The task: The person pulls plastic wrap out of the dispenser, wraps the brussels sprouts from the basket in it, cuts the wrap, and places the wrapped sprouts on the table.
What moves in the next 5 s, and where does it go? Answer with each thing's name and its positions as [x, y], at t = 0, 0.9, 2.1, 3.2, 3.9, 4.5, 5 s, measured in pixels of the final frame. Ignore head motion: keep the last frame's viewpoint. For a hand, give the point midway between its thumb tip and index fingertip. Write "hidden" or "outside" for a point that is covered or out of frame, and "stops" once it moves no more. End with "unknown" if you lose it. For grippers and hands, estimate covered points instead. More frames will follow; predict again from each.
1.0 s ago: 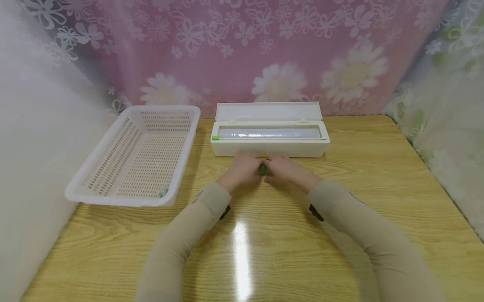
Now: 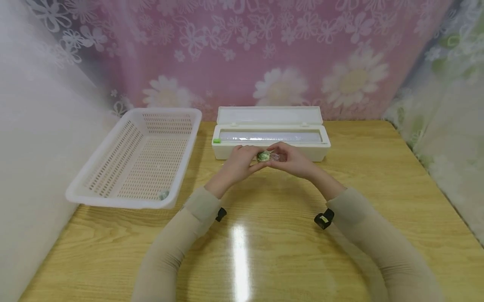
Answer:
brussels sprout in plastic wrap: [263, 156] [266, 145] [268, 151] [264, 147] [263, 149] [264, 148] [261, 155]
left hand: [273, 158] [272, 144] [275, 151] [270, 145] [271, 147] [274, 148] [270, 150]
right hand: [270, 158] [277, 145] [272, 150] [271, 146] [275, 148] [272, 148] [265, 148]

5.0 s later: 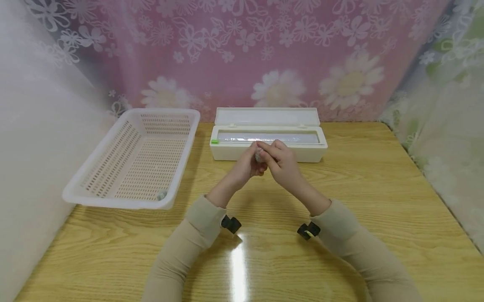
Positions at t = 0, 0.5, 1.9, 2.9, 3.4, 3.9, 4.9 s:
right hand: [263, 148] [263, 161] [270, 158] [270, 160] [268, 153] [266, 158] [266, 159]

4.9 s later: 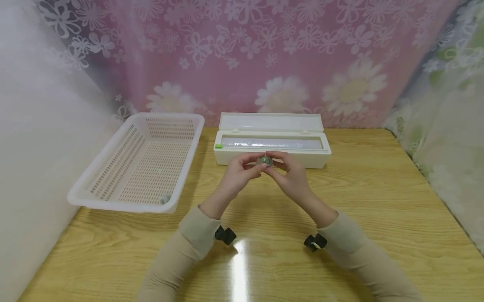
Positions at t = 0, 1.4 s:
brussels sprout in plastic wrap: [265, 161] [159, 165]
left hand: [270, 159] [168, 165]
right hand: [269, 163] [280, 171]

